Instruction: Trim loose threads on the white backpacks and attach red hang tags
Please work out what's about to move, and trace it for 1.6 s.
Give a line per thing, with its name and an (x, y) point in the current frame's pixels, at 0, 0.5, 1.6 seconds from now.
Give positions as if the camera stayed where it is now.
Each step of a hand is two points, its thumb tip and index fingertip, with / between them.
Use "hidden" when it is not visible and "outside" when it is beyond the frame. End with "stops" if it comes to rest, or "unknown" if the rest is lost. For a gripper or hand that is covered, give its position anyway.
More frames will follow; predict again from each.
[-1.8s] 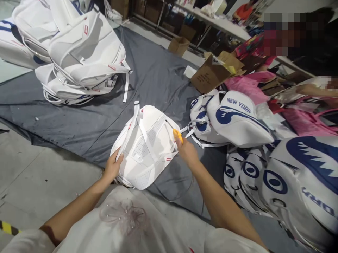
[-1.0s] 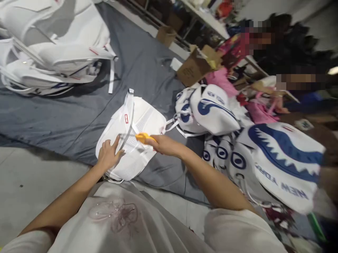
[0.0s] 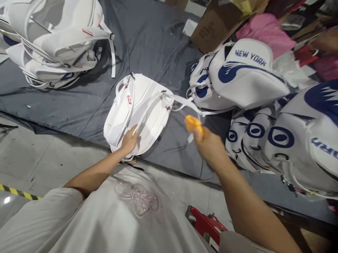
white shark-print backpack: (138, 116) (139, 111) (144, 109)
orange hand tool: (193, 125) (153, 162) (153, 153)
left hand: (136, 129)/(137, 125) (111, 120)/(113, 122) (116, 112)/(128, 120)
right hand: (190, 131)/(190, 138) (152, 170)/(155, 173) (150, 159)/(154, 162)

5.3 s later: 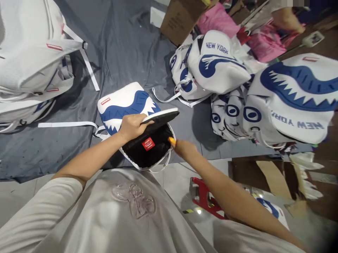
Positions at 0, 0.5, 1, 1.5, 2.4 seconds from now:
white shark-print backpack: (136, 123) (141, 123) (147, 119) (143, 119) (161, 128)
orange hand tool: hidden (143, 144) (171, 141) (180, 154) (189, 185)
left hand: (153, 120)/(145, 122) (161, 125)/(153, 125) (163, 122)/(155, 122) (158, 120)/(150, 120) (166, 154)/(162, 143)

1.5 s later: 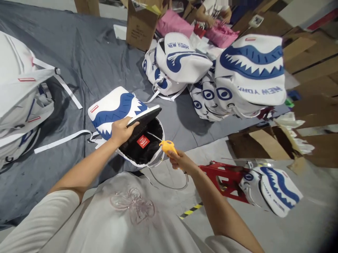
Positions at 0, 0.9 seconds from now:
white shark-print backpack: (125, 125) (145, 128)
orange hand tool: (168, 148) (188, 175)
left hand: (138, 122)/(133, 124) (157, 151)/(151, 142)
right hand: (169, 150)/(170, 156) (191, 178)/(187, 181)

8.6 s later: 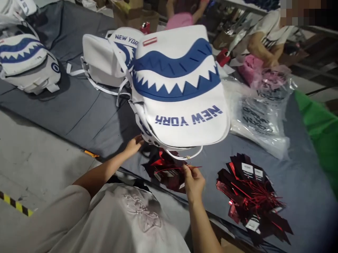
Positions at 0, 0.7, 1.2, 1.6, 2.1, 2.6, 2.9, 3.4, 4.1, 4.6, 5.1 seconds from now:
bunch of red hang tags: (168, 171) (112, 135) (115, 136) (116, 133) stops
single red hang tag: hidden hidden hidden hidden (99, 140) (98, 142) (102, 144) (104, 145) (101, 130) (140, 143) (150, 149)
left hand: (144, 140)/(144, 137) (105, 129)/(106, 127) (116, 128)/(118, 126) (111, 121)/(113, 122) (98, 135)/(102, 136) (94, 131)/(98, 132) (100, 137)/(105, 138) (105, 136)/(109, 136) (103, 122)/(104, 124) (139, 141)/(145, 142) (151, 146)/(153, 147)
right hand: (184, 165)/(183, 167) (120, 120)/(122, 123) (121, 121)/(123, 123) (124, 119)/(125, 121) (109, 133)/(113, 135) (105, 142)/(106, 145) (107, 144)/(107, 147) (110, 144)/(111, 148) (143, 147)/(148, 148) (151, 149)/(154, 146) (157, 150)/(157, 146)

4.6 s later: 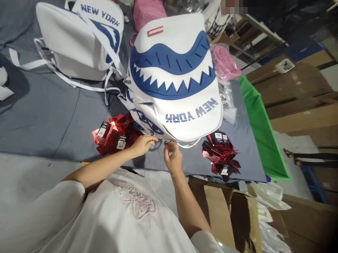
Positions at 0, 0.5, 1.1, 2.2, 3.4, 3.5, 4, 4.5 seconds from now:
single red hang tag: (153, 144) (163, 147) (165, 145) (162, 152) (161, 147) (161, 148) hidden hidden
left hand: (152, 142)/(158, 142) (163, 144)/(164, 144) (165, 147)/(166, 143) (165, 147)/(165, 148) (161, 146)/(161, 147) (160, 146)/(161, 148) (156, 145)/(158, 147) (156, 148)/(158, 152)
right hand: (167, 147)/(167, 144) (172, 147)/(170, 143) (188, 149)/(186, 146) (171, 148)/(167, 147) (167, 147)/(162, 147) (167, 147)/(162, 148) stops

